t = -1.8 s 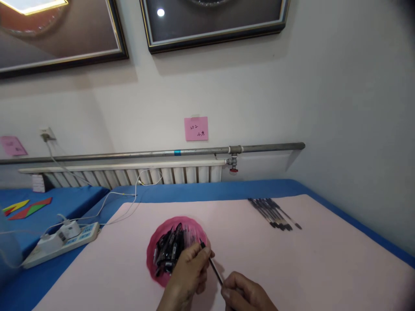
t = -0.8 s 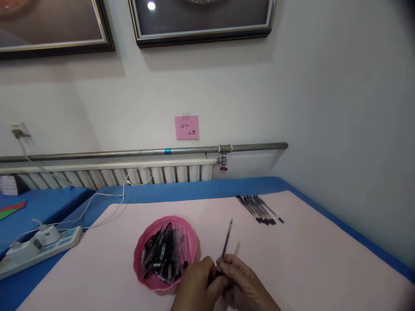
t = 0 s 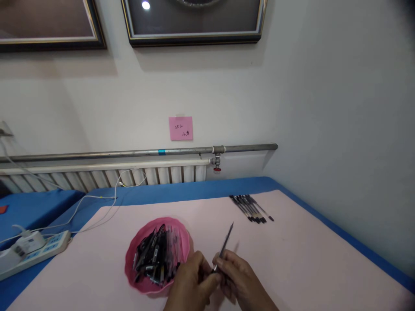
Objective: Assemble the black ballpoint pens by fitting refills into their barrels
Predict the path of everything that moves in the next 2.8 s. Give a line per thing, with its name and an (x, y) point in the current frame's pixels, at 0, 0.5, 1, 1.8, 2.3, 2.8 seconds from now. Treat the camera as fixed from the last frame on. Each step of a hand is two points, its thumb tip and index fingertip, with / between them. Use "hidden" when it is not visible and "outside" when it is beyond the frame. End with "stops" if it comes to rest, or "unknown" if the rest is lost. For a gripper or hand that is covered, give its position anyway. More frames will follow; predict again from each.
black ballpoint pen with clear barrel: (224, 247) (223, 248) (222, 248) (216, 252) (192, 277) (189, 254)
left hand: (219, 270)/(209, 276) (221, 268)/(214, 284) (222, 269)/(217, 285) (171, 247)/(170, 247) (187, 238)/(190, 248) (145, 228)/(140, 245)

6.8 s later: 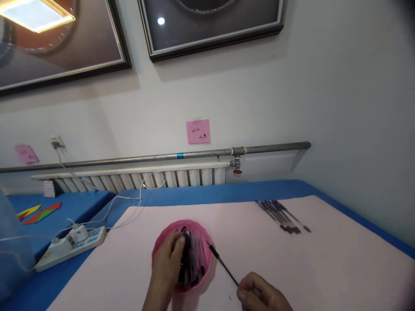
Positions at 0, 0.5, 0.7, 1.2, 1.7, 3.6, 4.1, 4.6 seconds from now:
black ballpoint pen with clear barrel: hidden (223, 277) (232, 273) (253, 262) (260, 267) (231, 289) (226, 278) (222, 269)
left hand: (187, 236)/(185, 236) (207, 237)/(206, 251) (183, 231)/(182, 245) (244, 291)/(237, 295) (251, 278)/outside (225, 256)/(232, 266) (180, 229)/(183, 235) (171, 228)/(175, 238)

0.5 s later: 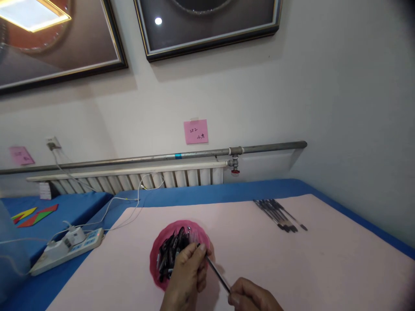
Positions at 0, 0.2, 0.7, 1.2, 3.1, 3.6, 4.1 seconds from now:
black ballpoint pen with clear barrel: (220, 277) (230, 272) (251, 262) (257, 266) (228, 289) (224, 278) (220, 269)
left hand: (204, 237)/(204, 251) (181, 232)/(179, 246) (242, 290)/(234, 295) (248, 278)/outside (223, 256)/(230, 266) (178, 230)/(180, 236) (169, 229)/(173, 239)

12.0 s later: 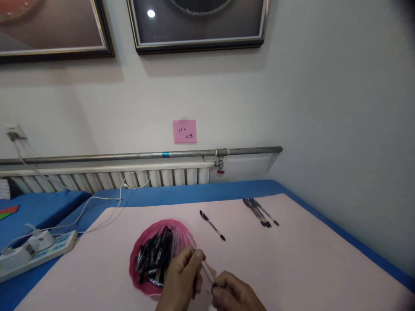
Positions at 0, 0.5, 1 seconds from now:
clear pen barrel with black end: (207, 271) (208, 274) (183, 250)
left hand: (202, 247)/(204, 263) (201, 245)/(202, 259) (182, 234)/(181, 248)

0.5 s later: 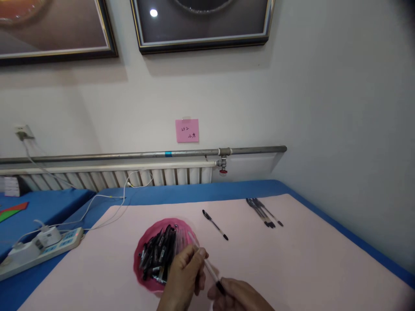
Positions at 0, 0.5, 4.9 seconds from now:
clear pen barrel with black end: (211, 273) (186, 248) hidden
left hand: (204, 244)/(205, 259) (185, 233)/(184, 247) (185, 237)/(183, 249)

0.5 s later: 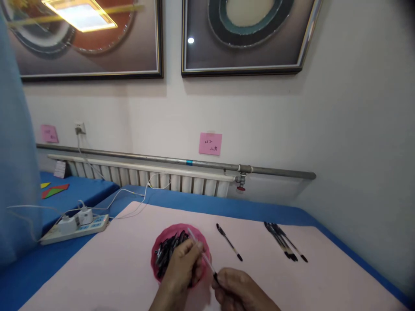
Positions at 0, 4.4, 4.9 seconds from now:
black ballpoint pen with clear barrel: (230, 243) hidden (219, 282)
left hand: (204, 240)/(201, 254) (201, 245)/(197, 257) (218, 255)/(215, 265)

